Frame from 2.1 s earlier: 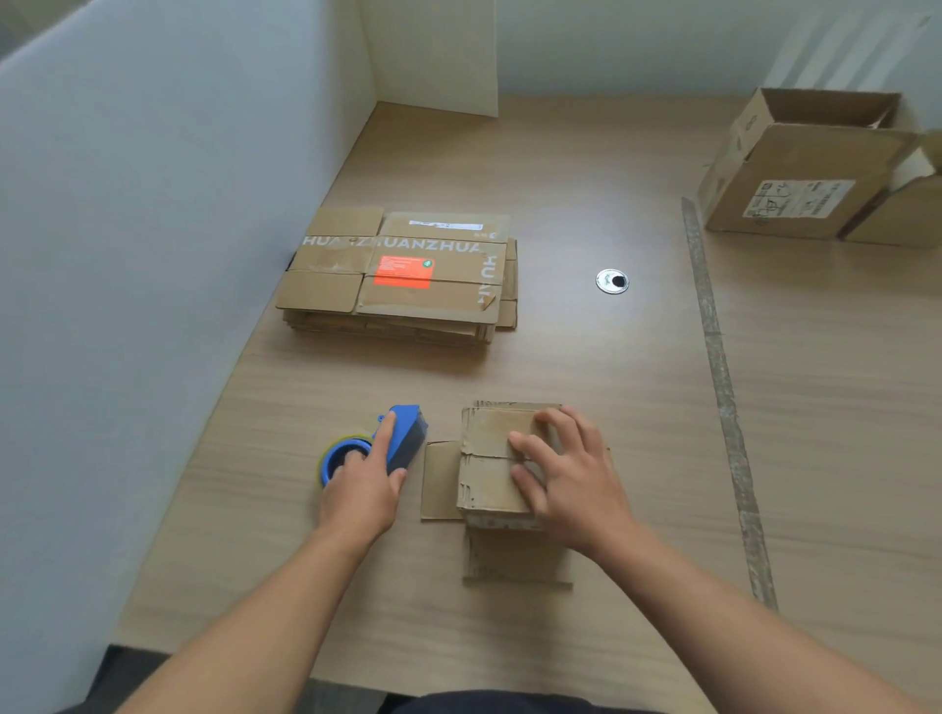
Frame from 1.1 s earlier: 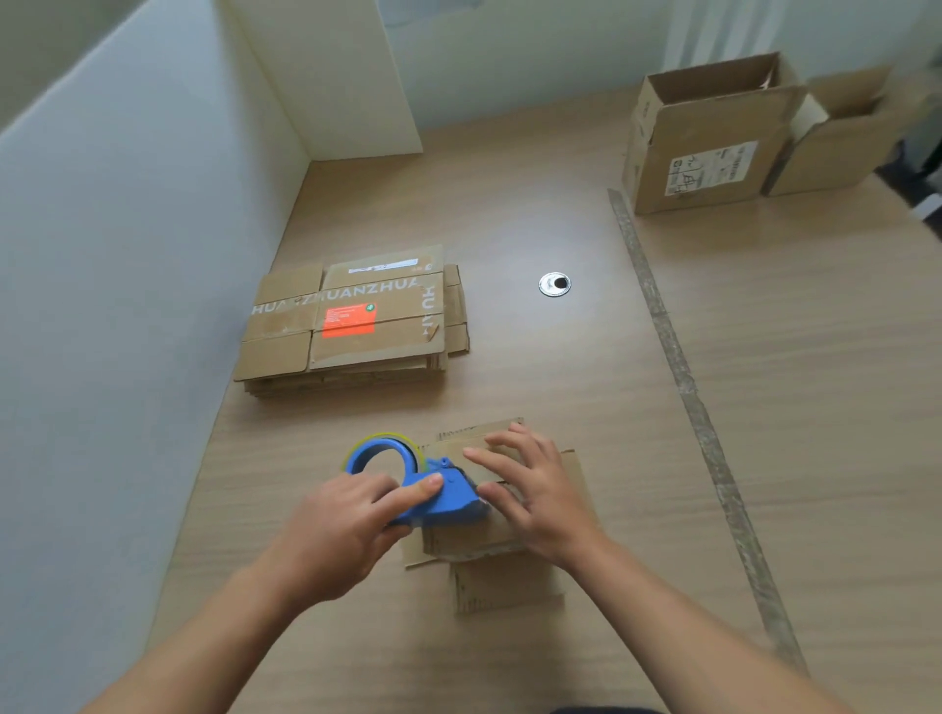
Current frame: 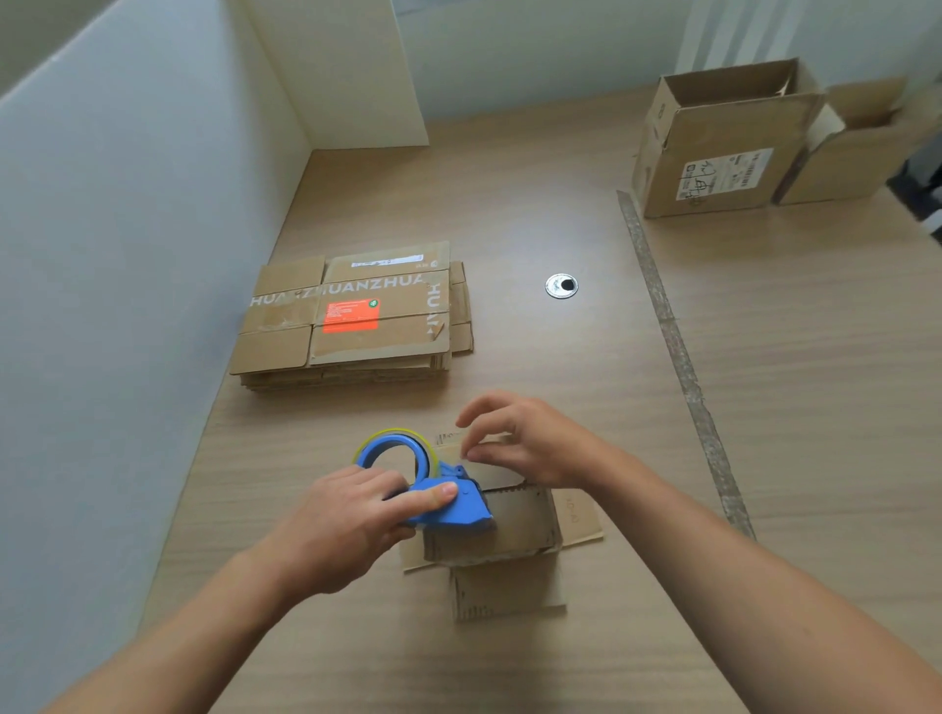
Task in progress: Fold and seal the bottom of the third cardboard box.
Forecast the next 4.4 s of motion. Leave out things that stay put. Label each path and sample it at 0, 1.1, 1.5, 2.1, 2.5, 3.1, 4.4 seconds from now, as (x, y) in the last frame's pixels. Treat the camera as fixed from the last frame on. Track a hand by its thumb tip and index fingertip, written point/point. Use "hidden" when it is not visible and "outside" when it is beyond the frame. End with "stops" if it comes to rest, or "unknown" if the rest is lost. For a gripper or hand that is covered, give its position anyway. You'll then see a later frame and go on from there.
blue tape dispenser: (424, 481) (425, 482) (429, 480) (431, 482) (429, 483) (458, 482) (470, 488)
left hand: (415, 520)/(450, 479) (413, 521)/(449, 469) (410, 531)/(460, 458) (419, 518)/(458, 461) (417, 521)/(450, 466) (441, 530)/(484, 466) (469, 494)/(507, 434)
right hand: (466, 451)/(461, 455) (472, 446)/(445, 433) (457, 452)/(432, 449) (493, 445)/(468, 428) (527, 478)/(516, 476) (562, 477)/(576, 486) (532, 472)/(565, 493)

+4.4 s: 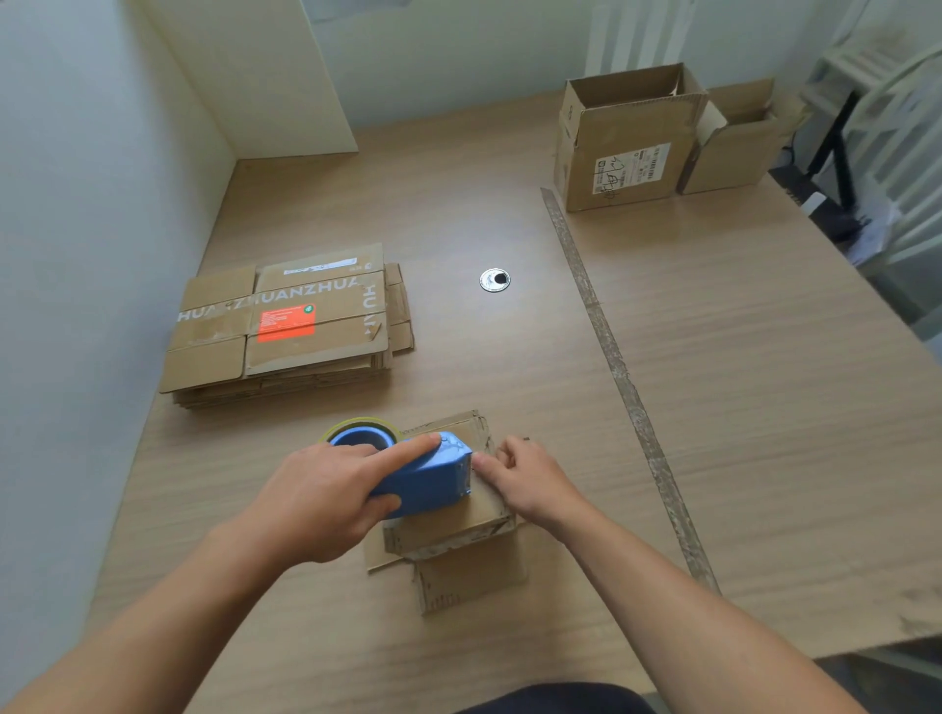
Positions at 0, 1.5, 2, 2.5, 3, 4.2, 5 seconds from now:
blue tape dispenser: (406, 471) (236, 603) (271, 589) (282, 588) (286, 590) (304, 590) (259, 580)
small cardboard box: (452, 508) (406, 519) (400, 521) (404, 519) (402, 516) (415, 509) (427, 496)
left hand: (407, 478)/(436, 415) (233, 591)/(280, 542) (264, 583)/(306, 532) (273, 584)/(313, 532) (277, 590)/(314, 528) (304, 566)/(315, 552) (255, 563)/(267, 502)
right hand: (472, 454)/(504, 471) (447, 448)/(449, 463) (400, 485)/(441, 470) (438, 462)/(443, 489) (377, 496)/(438, 419) (385, 486)/(441, 415) (394, 550)/(397, 492)

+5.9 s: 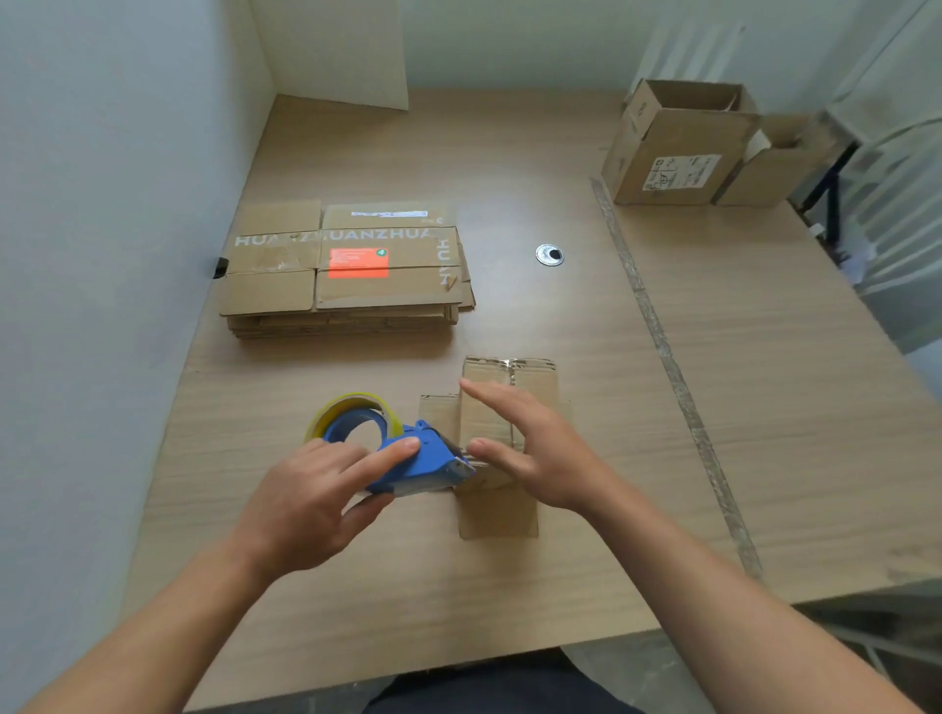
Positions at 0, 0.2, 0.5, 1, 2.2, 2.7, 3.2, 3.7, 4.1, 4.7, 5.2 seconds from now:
blue tape dispenser: (391, 448) (400, 444) (399, 443) (385, 468) (401, 464) (396, 473) (363, 461) (400, 459) (403, 442) (393, 448) (433, 412)
small cardboard box: (503, 439) (506, 436) (506, 436) (506, 436) (507, 437) (504, 434) (496, 429) (503, 430) (504, 437) (521, 430) (550, 420)
left hand: (390, 483)/(409, 429) (396, 483)/(419, 432) (394, 483)/(419, 420) (379, 466)/(423, 409) (414, 459)/(453, 433) (403, 469)/(441, 427) (376, 453)/(403, 411) (419, 437)/(429, 421) (434, 443)/(431, 426) (396, 431)/(394, 378) (430, 397)/(420, 345)
right hand: (469, 442)/(462, 378) (461, 431)/(453, 368) (465, 424)/(476, 432) (583, 437)/(587, 455) (530, 456)/(520, 425) (513, 452)/(500, 421) (510, 450)/(499, 422) (509, 456)/(497, 428) (465, 449)/(490, 425) (494, 442)/(514, 366) (560, 456)/(525, 364)

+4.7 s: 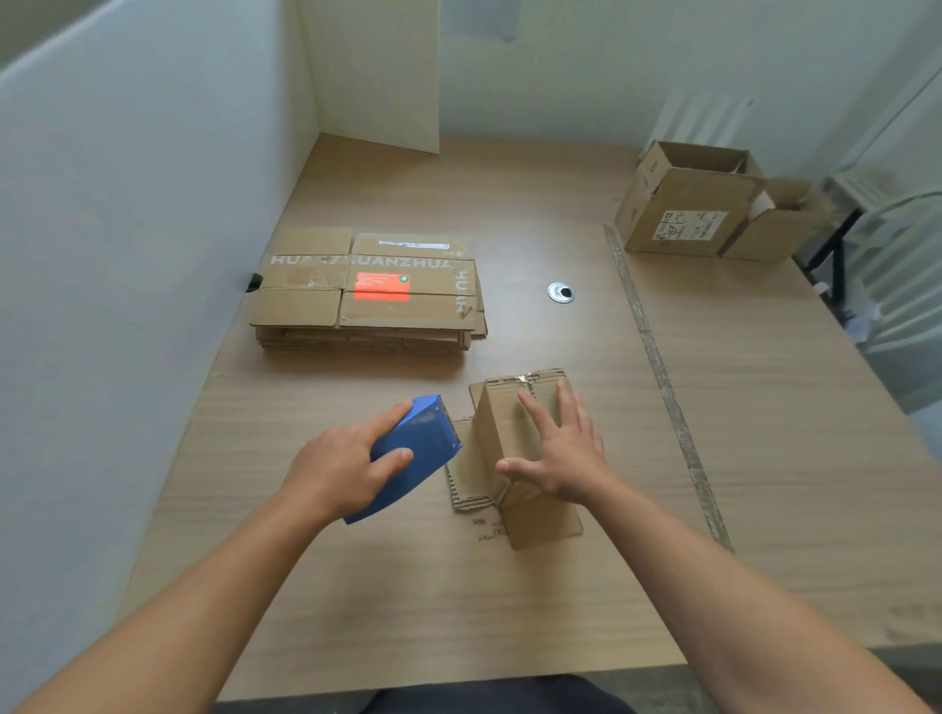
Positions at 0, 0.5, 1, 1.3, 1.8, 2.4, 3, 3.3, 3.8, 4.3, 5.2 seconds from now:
blue tape dispenser: (400, 458) (441, 426) (449, 423) (454, 426) (473, 424) (476, 415) (504, 433) (485, 455) (460, 464) (447, 459) (450, 451)
small cardboard box: (523, 452) (550, 445) (566, 426) (554, 416) (530, 416) (548, 410) (548, 410) (548, 410) (548, 410) (548, 410) (538, 397)
left hand: (405, 442)/(407, 392) (439, 412)/(434, 363) (442, 409)/(436, 360) (448, 417)/(446, 367) (468, 444)/(487, 384) (482, 449)/(503, 410) (499, 458)/(519, 409) (476, 465)/(492, 403) (471, 456)/(489, 420) (460, 447)/(480, 430) (468, 438)/(482, 417)
right hand: (496, 462)/(520, 391) (558, 481)/(530, 391) (575, 432)/(528, 396) (538, 468)/(527, 422) (550, 440)/(525, 418) (537, 417)/(520, 410) (547, 418)/(545, 424) (597, 429)/(604, 441) (610, 423)/(615, 437) (579, 418)/(586, 428) (555, 413)/(568, 419)

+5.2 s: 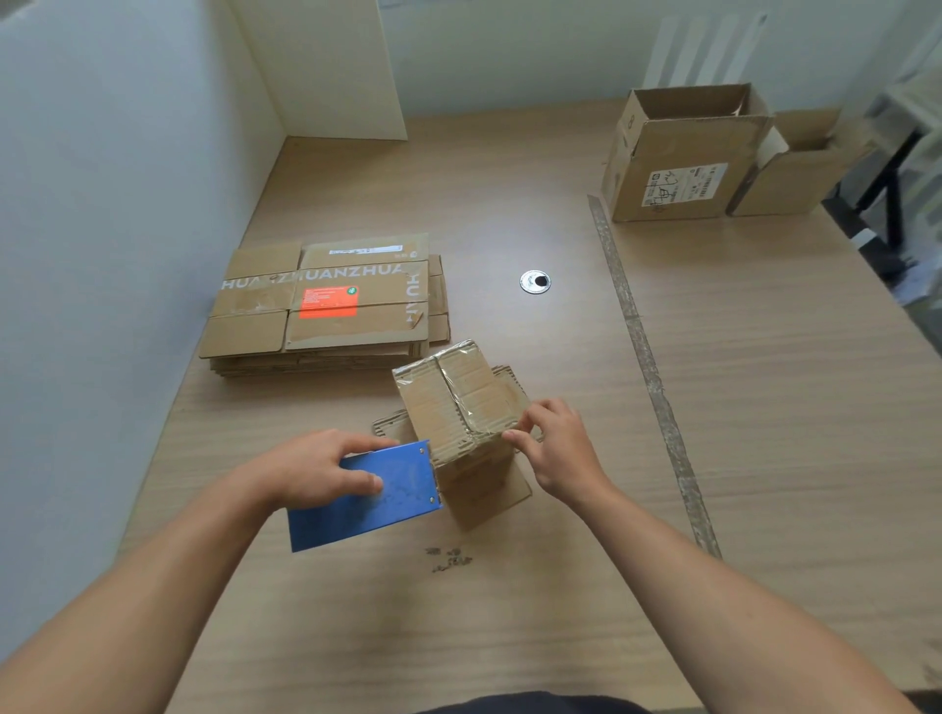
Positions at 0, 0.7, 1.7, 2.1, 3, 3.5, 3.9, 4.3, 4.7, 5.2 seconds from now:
blue tape dispenser: (364, 495) (370, 490) (384, 488) (366, 485) (378, 445) (372, 433) (337, 478) (324, 475) (318, 482) (318, 482)
small cardboard box: (461, 427) (456, 418) (487, 429) (484, 425) (483, 422) (485, 425) (472, 450) (463, 454) (453, 463) (465, 474)
left hand: (380, 481)/(408, 450) (384, 476)/(407, 440) (395, 474)/(419, 433) (374, 484)/(401, 435) (391, 432)/(411, 391) (409, 429)/(416, 385) (355, 470)/(344, 423) (350, 489)/(339, 433) (420, 470)/(393, 430) (417, 449)/(416, 450)
right hand: (503, 433)/(518, 438) (507, 424)/(507, 405) (513, 458)/(469, 439) (503, 461)/(470, 428) (504, 462)/(471, 432) (494, 467)/(467, 435) (462, 469)/(456, 424) (509, 398)/(508, 366) (495, 431)/(495, 411) (492, 421)/(491, 398)

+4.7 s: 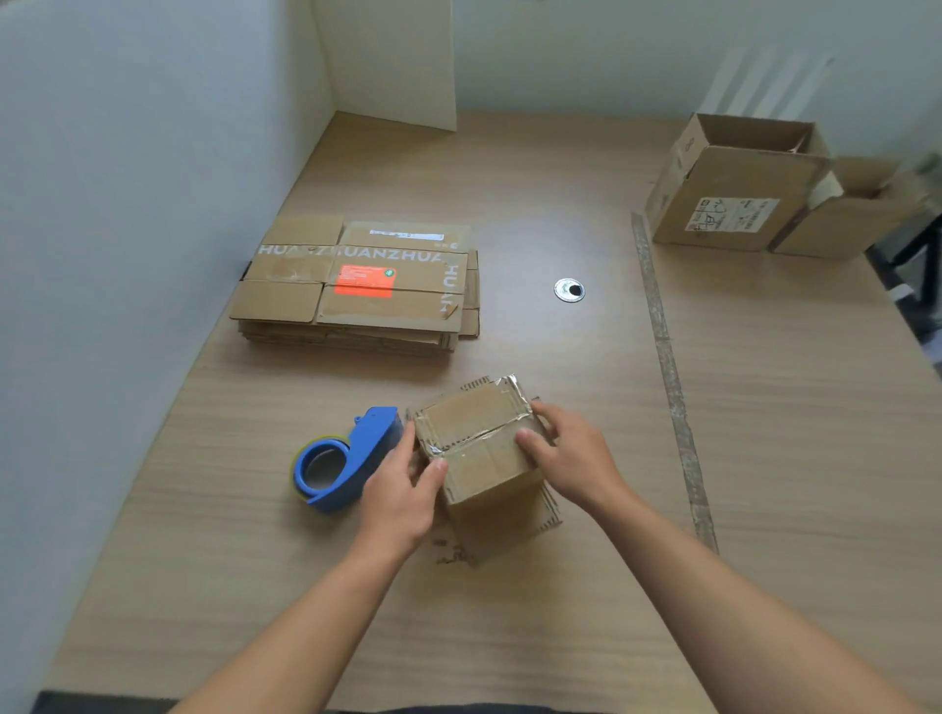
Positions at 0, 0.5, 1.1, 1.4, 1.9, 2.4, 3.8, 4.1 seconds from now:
small cardboard box: (483, 458) (489, 472) (489, 476) (490, 477) (503, 485) (497, 478) (528, 465) (521, 448)
left hand: (443, 460)/(419, 417) (442, 439)/(440, 440) (448, 414)/(453, 403) (445, 411)/(451, 392) (469, 441)/(447, 393) (481, 464)/(432, 407) (472, 390)/(465, 387) (454, 388)/(441, 371)
right hand: (520, 433)/(522, 412) (519, 422)/(519, 399) (526, 410)/(526, 422) (521, 410)/(509, 414) (518, 452)/(550, 411) (507, 452)/(525, 424) (576, 404)/(583, 378) (567, 387)/(582, 349)

